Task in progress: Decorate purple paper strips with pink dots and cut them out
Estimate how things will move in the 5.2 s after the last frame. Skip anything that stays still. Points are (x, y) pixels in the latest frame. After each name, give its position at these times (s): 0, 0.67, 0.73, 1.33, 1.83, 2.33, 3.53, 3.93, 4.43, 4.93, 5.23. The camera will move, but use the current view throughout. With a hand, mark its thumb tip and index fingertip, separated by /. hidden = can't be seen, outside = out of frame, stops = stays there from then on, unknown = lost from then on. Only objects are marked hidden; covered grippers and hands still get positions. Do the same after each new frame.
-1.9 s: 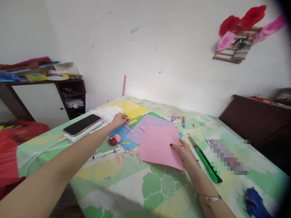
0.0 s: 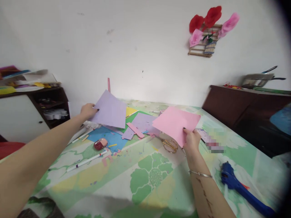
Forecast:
pink paper sheet: (177, 124) (172, 123) (172, 123) (176, 123) (169, 125) (142, 133) (132, 134) stops
whole purple paper sheet: (110, 111) (103, 123) stops
notched purple paper sheet: (142, 124) (142, 123) (142, 123) (136, 106) (121, 92) (114, 109) (137, 145) (137, 151) (140, 146) (133, 147) (132, 149)
left hand: (101, 107)/(98, 105) (131, 131)/(129, 129) (133, 131)/(131, 130) (122, 112)/(121, 110) (101, 99)/(100, 100) (104, 112)/(104, 109) (133, 169)/(129, 160) (129, 166)/(127, 161) (128, 155)/(126, 152) (127, 164)/(128, 162) (122, 174)/(125, 167)
right hand: (183, 128)/(186, 127) (181, 128)/(183, 127) (181, 128)/(183, 127) (182, 127)/(184, 125) (178, 127)/(178, 125) (152, 132)/(152, 128) (148, 153)/(145, 143) (154, 156)/(150, 148) (153, 158)/(147, 155) (149, 162)/(145, 157) (150, 162)/(145, 156)

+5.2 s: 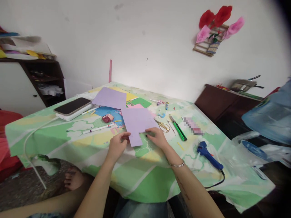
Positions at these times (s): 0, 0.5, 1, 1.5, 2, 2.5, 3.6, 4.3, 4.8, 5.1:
notched purple paper sheet: (138, 121) (135, 122) (132, 122) (136, 127) (134, 125) (133, 110) (134, 110) stops
gold scissors: (162, 126) (162, 126) (162, 126) (160, 124) (165, 127) (163, 146) (142, 159) stops
left hand: (128, 139)/(130, 135) (127, 134)/(121, 131) (126, 132)/(122, 124) (125, 135)/(119, 127) (125, 134)/(122, 132) (122, 129)/(119, 127) (123, 130)/(121, 129) (124, 131)/(121, 130) (125, 133)/(122, 132) (125, 133)/(122, 133)
right hand: (149, 135)/(145, 130) (147, 135)/(145, 132) (158, 125)/(156, 122) (163, 126)/(162, 124) (165, 130)/(166, 128) (163, 143)/(159, 145) (131, 164)/(137, 162) (133, 168)/(140, 161) (132, 162)/(135, 163) (132, 160)/(134, 165)

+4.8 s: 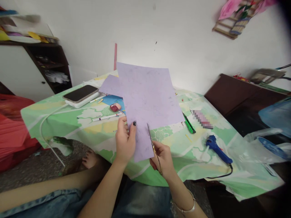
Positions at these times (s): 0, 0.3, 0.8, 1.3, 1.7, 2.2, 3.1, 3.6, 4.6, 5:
notched purple paper sheet: (148, 99) (148, 98) (154, 100) (153, 99) (157, 101) (155, 101) (161, 103) (161, 104) (146, 101) (139, 112)
gold scissors: (154, 148) (154, 148) (156, 145) (156, 145) (158, 143) (158, 141) (160, 139) (160, 140) (155, 145) (178, 134)
left hand: (137, 122)/(133, 122) (136, 123)/(133, 123) (140, 126)/(137, 123) (140, 126)/(137, 122) (143, 127)/(140, 126) (143, 127)/(140, 126) (145, 128)/(142, 127) (144, 128)/(142, 127) (137, 122)/(133, 120) (130, 121)/(126, 119)
right hand: (143, 151)/(146, 152) (143, 150)/(145, 154) (146, 147)/(143, 146) (146, 145)/(142, 146) (148, 143)/(144, 143) (148, 143)/(144, 141) (149, 138)/(146, 140) (150, 136)/(148, 143) (152, 148)/(153, 150) (179, 138)/(177, 134)

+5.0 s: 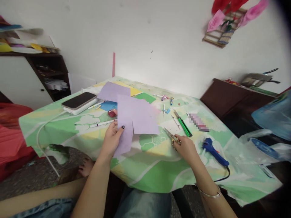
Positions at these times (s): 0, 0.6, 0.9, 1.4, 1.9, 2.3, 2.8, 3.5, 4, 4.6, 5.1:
notched purple paper sheet: (135, 117) (136, 120) (137, 120) (138, 119) (139, 119) (139, 119) (140, 119) (140, 119) (140, 119) (140, 119) (141, 117)
gold scissors: (173, 137) (180, 136) stops
left hand: (126, 126)/(123, 124) (129, 127)/(128, 125) (128, 128)/(126, 122) (138, 129)/(139, 132) (136, 128)/(135, 131) (137, 126)/(134, 127) (136, 128)/(133, 128) (140, 128)/(138, 128) (140, 130)/(138, 129) (145, 134)/(143, 134) (145, 130)/(144, 128)
right hand: (176, 141)/(174, 138) (143, 133)/(141, 131) (143, 134)/(143, 133) (147, 131)/(145, 131) (152, 130)/(151, 132) (151, 130)/(151, 131) (153, 132)/(154, 133) (154, 130)/(154, 131) (156, 132)/(156, 133) (157, 133)/(156, 135) (155, 130)/(154, 132)

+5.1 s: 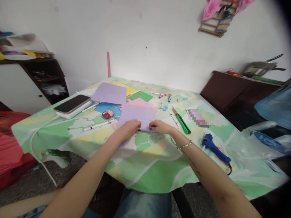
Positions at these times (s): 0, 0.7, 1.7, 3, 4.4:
notched purple paper sheet: (136, 117) (136, 115) (140, 114) (138, 106) (142, 105)
gold scissors: (173, 140) (173, 140) (173, 140) (175, 135) (136, 140)
left hand: (141, 129)/(140, 127) (142, 130)/(141, 128) (135, 124)/(133, 121) (130, 109)/(129, 107) (132, 118)/(130, 110)
right hand: (152, 130)/(151, 131) (152, 126)/(151, 127) (152, 128)/(150, 131) (172, 137)/(172, 133) (138, 137)/(138, 141)

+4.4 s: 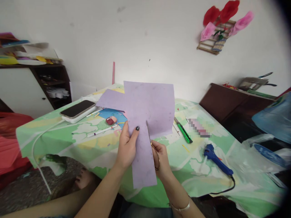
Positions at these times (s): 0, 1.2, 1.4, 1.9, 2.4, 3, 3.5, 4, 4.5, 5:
notched purple paper sheet: (148, 114) (151, 115) (150, 115) (152, 116) (153, 117) (157, 117) (152, 119) (139, 124) (134, 120) (134, 123)
gold scissors: (153, 148) (152, 145) (152, 145) (153, 141) (153, 138) (154, 136) (153, 134) (173, 143) (172, 139) (173, 136)
left hand: (139, 126)/(137, 118) (141, 129)/(140, 120) (141, 129)/(138, 119) (142, 130)/(138, 118) (143, 132)/(139, 121) (145, 133)/(141, 121) (144, 132)/(141, 123) (130, 120)/(130, 117) (138, 135)/(139, 127) (137, 151)/(140, 135)
right hand: (144, 144)/(143, 149) (145, 141)/(143, 149) (145, 142)/(142, 147) (145, 140)/(141, 140) (145, 138)/(141, 138) (146, 136)/(141, 137) (146, 134)/(145, 142) (169, 142)/(169, 140) (170, 138)/(169, 139) (177, 140)/(174, 138)

